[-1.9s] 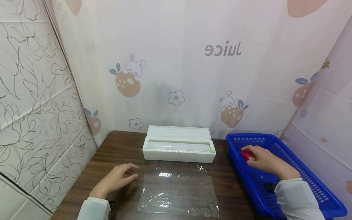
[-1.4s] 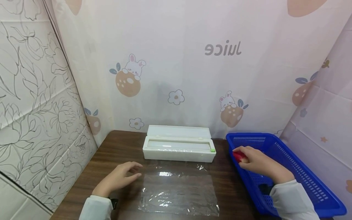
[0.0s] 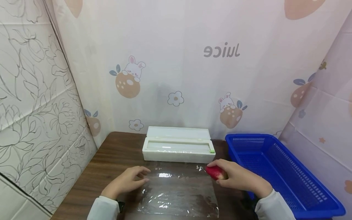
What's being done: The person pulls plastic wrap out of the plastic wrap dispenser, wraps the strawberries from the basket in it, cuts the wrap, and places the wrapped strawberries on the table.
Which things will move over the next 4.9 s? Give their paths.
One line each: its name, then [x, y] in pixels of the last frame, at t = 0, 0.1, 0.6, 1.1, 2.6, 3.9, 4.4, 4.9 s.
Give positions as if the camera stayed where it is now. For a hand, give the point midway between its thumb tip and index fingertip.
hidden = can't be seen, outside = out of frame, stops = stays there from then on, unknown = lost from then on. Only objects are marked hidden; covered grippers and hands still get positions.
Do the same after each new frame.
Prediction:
red strawberry: [215, 172] [214, 173] [204, 177] [198, 177] [183, 184] [180, 196] [179, 198] [180, 199]
left hand: [154, 178] [155, 178] [160, 179] [165, 180] [182, 185] [180, 197] [179, 200] [179, 202]
right hand: [218, 176] [217, 177] [208, 179] [202, 179] [188, 187] [188, 198] [187, 200] [187, 201]

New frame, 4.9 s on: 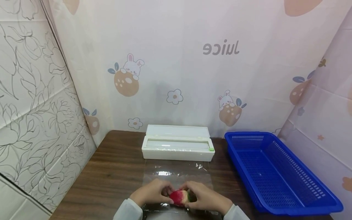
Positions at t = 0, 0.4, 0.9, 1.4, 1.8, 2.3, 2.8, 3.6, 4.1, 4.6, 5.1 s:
left hand: [179, 200] [178, 200] [177, 197] [173, 198] [170, 210] [167, 213] [166, 210] [185, 202] [186, 201] [186, 197] [185, 195]
right hand: [187, 199] [186, 199] [190, 198] [196, 199] [201, 211] [203, 216] [204, 213] [202, 207] [202, 207] [202, 201] [202, 191]

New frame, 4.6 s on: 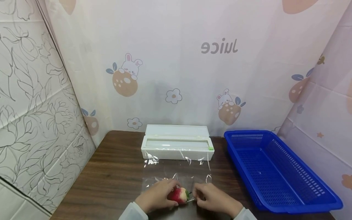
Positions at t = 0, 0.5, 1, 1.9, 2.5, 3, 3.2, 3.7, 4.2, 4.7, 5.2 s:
red strawberry: [179, 196] [178, 192] [178, 190] [177, 190] [177, 189] [177, 187] [177, 185] [177, 183] [177, 181] stops
clear plastic wrap sheet: [178, 181] [177, 180] [177, 179] [177, 177] [177, 177] [177, 176] [177, 174] [177, 173] [177, 172] stops
left hand: [185, 197] [185, 194] [184, 192] [184, 185] [178, 180] [182, 189] [182, 187] [182, 186] [182, 183] [181, 181] [181, 179]
right hand: [202, 200] [201, 190] [196, 193] [189, 191] [187, 188] [187, 186] [186, 185] [186, 184] [186, 181] [188, 180] [184, 181]

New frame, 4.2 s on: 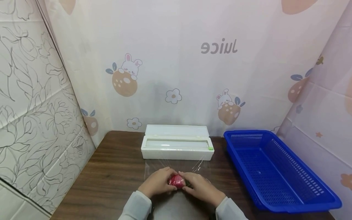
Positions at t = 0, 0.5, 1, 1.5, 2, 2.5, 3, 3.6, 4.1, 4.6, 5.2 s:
red strawberry: [177, 181] [176, 179] [176, 178] [176, 176] [177, 175] [176, 172] [177, 170] [177, 169] [177, 168] stops
clear plastic wrap sheet: [177, 172] [177, 171] [177, 170] [177, 170] [177, 168] [176, 167] stops
left hand: [182, 183] [181, 181] [181, 179] [180, 177] [180, 175] [178, 173] [178, 171] [177, 168] [180, 168] stops
right hand: [186, 181] [188, 180] [184, 181] [184, 179] [183, 177] [183, 174] [183, 171] [183, 168] stops

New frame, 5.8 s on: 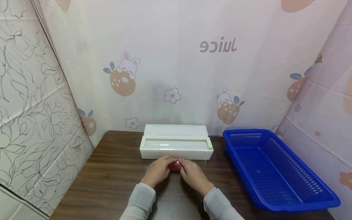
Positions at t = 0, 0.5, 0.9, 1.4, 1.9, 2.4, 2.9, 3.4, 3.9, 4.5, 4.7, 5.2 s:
left hand: [178, 164] [178, 165] [177, 163] [152, 145] [147, 142] [148, 144] [149, 144] unknown
right hand: [185, 164] [186, 163] [185, 164] [185, 164] [186, 163] [186, 162] [192, 155] [207, 143] [211, 143] [211, 148] stops

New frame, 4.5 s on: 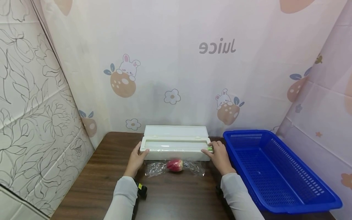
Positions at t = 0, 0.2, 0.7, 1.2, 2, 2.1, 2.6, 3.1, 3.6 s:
green cutter slider: [210, 148] [210, 148] [209, 149] [208, 149] [204, 149] [203, 149] [201, 148] [199, 148] [198, 148]
right hand: [211, 149] [211, 149] [212, 150] [211, 152] [209, 151] [209, 151] [208, 151] [206, 151] [202, 149]

